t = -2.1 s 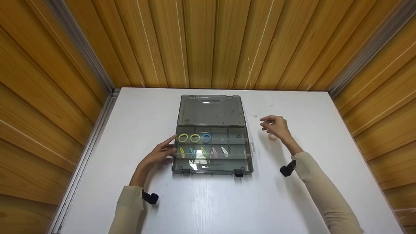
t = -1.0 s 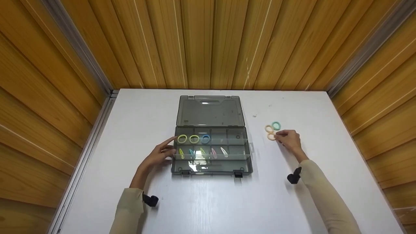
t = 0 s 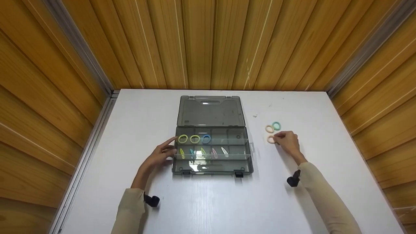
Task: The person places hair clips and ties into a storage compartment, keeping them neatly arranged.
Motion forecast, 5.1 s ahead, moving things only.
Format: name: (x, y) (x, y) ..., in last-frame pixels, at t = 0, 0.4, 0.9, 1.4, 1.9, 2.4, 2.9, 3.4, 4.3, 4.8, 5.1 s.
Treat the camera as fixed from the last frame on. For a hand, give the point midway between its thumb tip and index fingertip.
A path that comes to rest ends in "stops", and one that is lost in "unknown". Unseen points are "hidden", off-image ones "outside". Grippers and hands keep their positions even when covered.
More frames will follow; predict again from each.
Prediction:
peach hair tie: (272, 140) (269, 136) (258, 130) (242, 129) (222, 134) (217, 137) stops
right hand: (278, 139) (277, 135) (265, 129) (249, 128) (231, 134) (224, 138) (225, 135) (260, 120) (276, 130) (273, 131) (270, 129)

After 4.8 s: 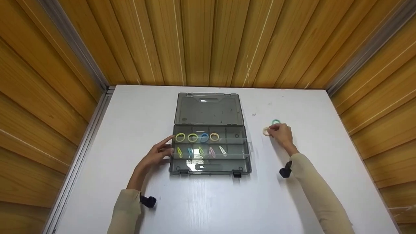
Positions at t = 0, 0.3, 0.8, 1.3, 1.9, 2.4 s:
pale peach hair tie: (266, 132) (263, 129) (246, 127) (232, 129) (225, 134) (225, 135)
right hand: (273, 130) (269, 128) (252, 125) (238, 129) (232, 134) (231, 136)

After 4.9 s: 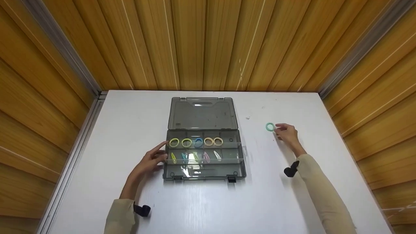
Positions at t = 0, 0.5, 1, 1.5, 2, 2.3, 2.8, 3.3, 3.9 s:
mint green hair tie: (270, 127) (269, 126) (269, 133) (264, 130) (246, 134) (234, 136) (227, 138) stops
right hand: (279, 129) (273, 126) (274, 130) (271, 128) (251, 132) (240, 134) (231, 138) stops

